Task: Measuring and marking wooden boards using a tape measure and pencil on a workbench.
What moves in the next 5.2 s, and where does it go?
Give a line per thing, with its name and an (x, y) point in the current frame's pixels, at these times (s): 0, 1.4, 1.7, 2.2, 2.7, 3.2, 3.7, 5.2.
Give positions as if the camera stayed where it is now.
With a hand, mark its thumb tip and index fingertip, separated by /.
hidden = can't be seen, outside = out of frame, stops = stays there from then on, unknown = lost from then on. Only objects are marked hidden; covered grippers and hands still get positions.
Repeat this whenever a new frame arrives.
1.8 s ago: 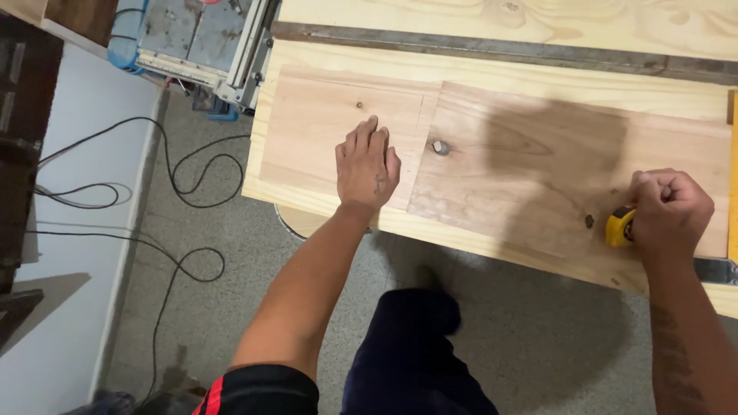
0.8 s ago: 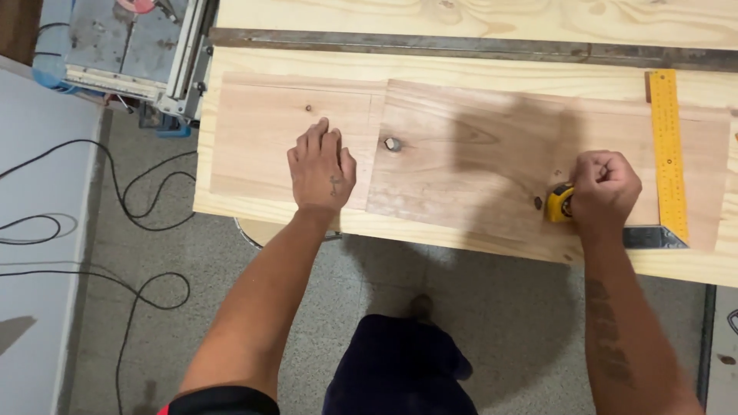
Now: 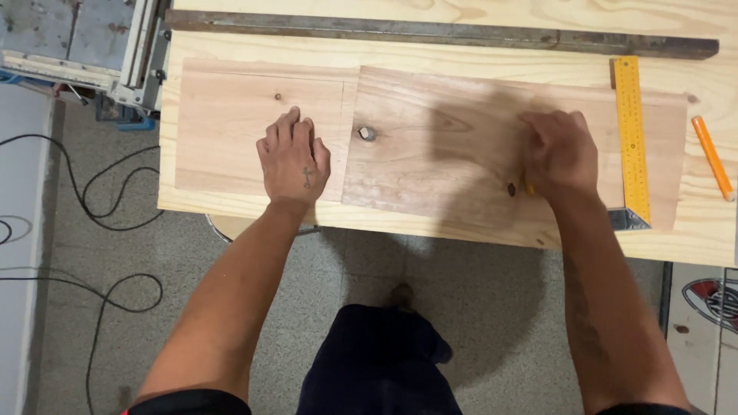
right hand: (532, 134)/(526, 122) (472, 217)/(459, 206) (470, 234)/(459, 208) (459, 247)/(462, 207) (433, 252)/(457, 206) (433, 249)/(458, 207) (512, 231)/(517, 232) (499, 228)/(512, 216)

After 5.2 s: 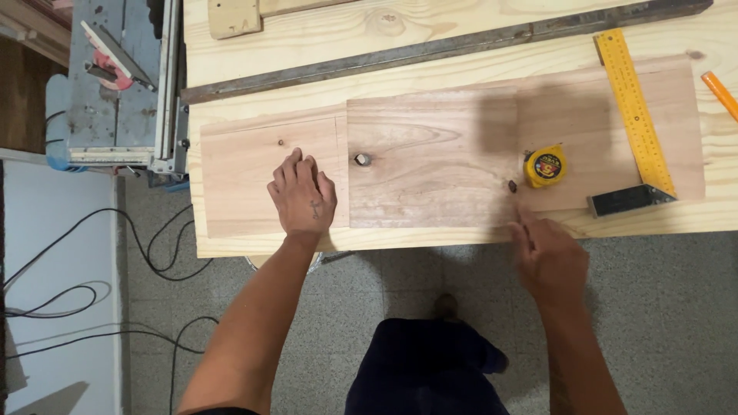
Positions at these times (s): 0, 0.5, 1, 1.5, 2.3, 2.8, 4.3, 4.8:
yellow tape measure: (544, 166) (544, 168) (553, 134) (554, 119) stops
right hand: (507, 225)/(521, 211) (528, 185)/(532, 150) (535, 145)/(551, 118) (544, 123)/(555, 103) (542, 131)/(561, 105) (543, 132)/(559, 105) stops

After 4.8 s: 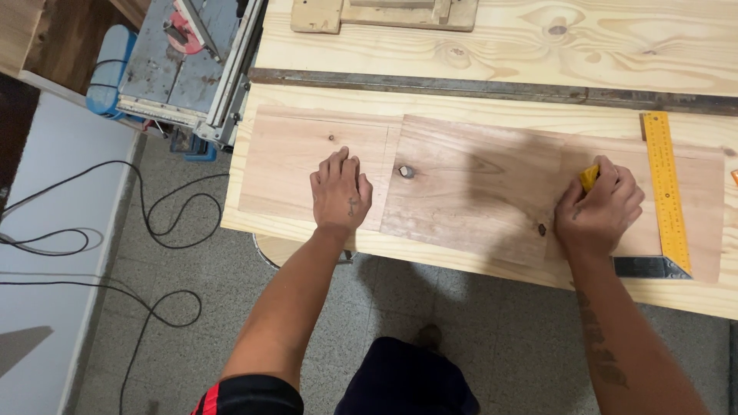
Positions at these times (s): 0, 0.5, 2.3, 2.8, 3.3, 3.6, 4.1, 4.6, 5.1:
yellow tape measure: (590, 178) (590, 177) (590, 178) (592, 181) (595, 184) (596, 186) (595, 189) (471, 280) (486, 270)
left hand: (362, 177)/(357, 165) (363, 177)/(357, 164) (362, 179)/(355, 165) (371, 182)/(370, 184) (368, 189)/(358, 166) (365, 182)/(358, 165) (365, 178)/(359, 159) (467, 253)/(480, 275) (496, 287)/(499, 268)

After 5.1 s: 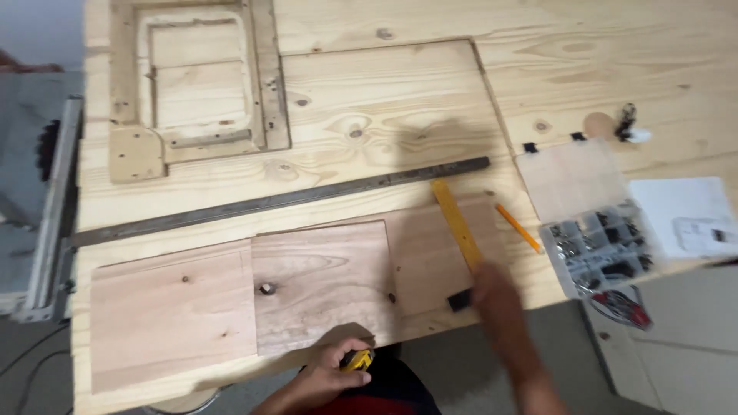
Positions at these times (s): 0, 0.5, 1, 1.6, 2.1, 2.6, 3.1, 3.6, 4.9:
yellow tape measure: (359, 361) (239, 358) (268, 360) (396, 365) (369, 363) (324, 359) (284, 322) (293, 313) (283, 304)
orange carpenter pencil: (518, 228) (513, 220) (475, 305) (428, 301) (430, 291) (418, 324) (414, 280) (410, 253) (412, 254)
short wooden board with knots: (324, 286) (324, 286) (324, 286) (346, 294) (348, 294) (352, 293) (344, 295) (349, 297) (350, 295)
left hand: (369, 376)/(370, 351) (258, 358)/(244, 346) (285, 359)/(278, 355) (408, 379)/(400, 362) (377, 381)/(377, 359) (330, 378)/(330, 359) (298, 328)/(291, 304) (311, 317)/(296, 299) (297, 307)/(290, 293)
right hand: (480, 286)/(475, 280) (525, 236)/(525, 236) (457, 304)/(455, 296) (412, 312)/(404, 307) (418, 302)/(423, 286) (400, 347)/(411, 327) (398, 288)/(403, 285) (391, 277)/(397, 269) (389, 271)/(393, 264)

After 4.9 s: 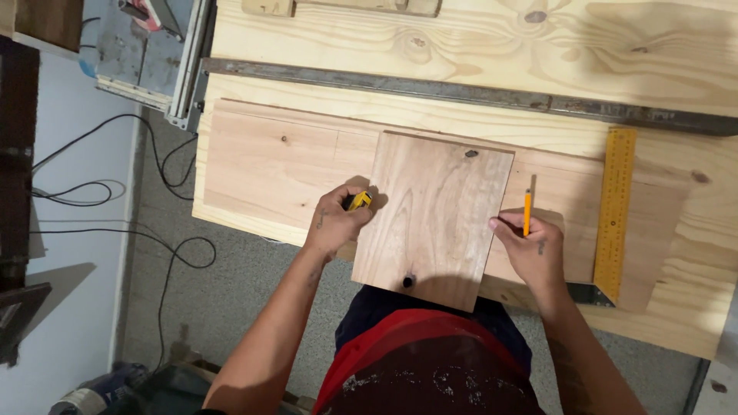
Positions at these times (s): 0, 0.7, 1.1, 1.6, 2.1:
orange carpenter pencil: (527, 214) (509, 233) (533, 234) hidden hidden
short wooden board with knots: (432, 220) (432, 220) (427, 226) (378, 196) (373, 205)
left hand: (371, 211)/(371, 193) (366, 210)/(368, 195) (357, 205)/(356, 197) (302, 174)/(299, 151) (394, 244)/(391, 229)
right hand: (488, 217)/(497, 211) (480, 243)/(496, 229) (475, 236)/(492, 222) unknown

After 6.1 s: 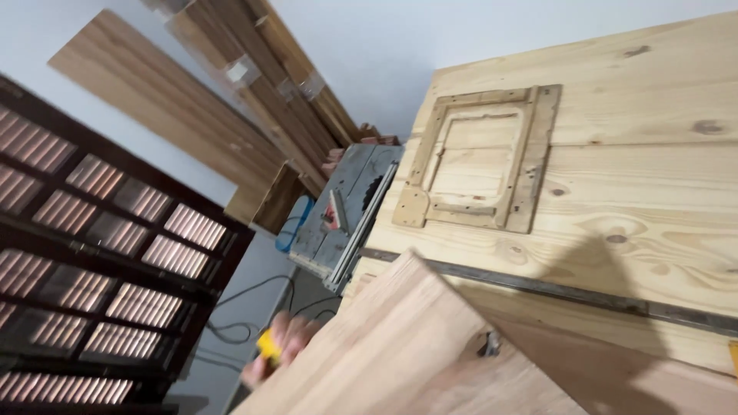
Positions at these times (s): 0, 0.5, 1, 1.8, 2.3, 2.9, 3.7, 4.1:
yellow tape measure: hidden hidden (364, 314) (443, 339) (449, 347) (460, 338) (538, 398) hidden
orange carpenter pencil: hidden hidden hidden (617, 397) (615, 393) (601, 395) (590, 395) (584, 413)
short wooden board with knots: hidden hidden (449, 333) (524, 365) (521, 369) (519, 369) (528, 361) (528, 361)

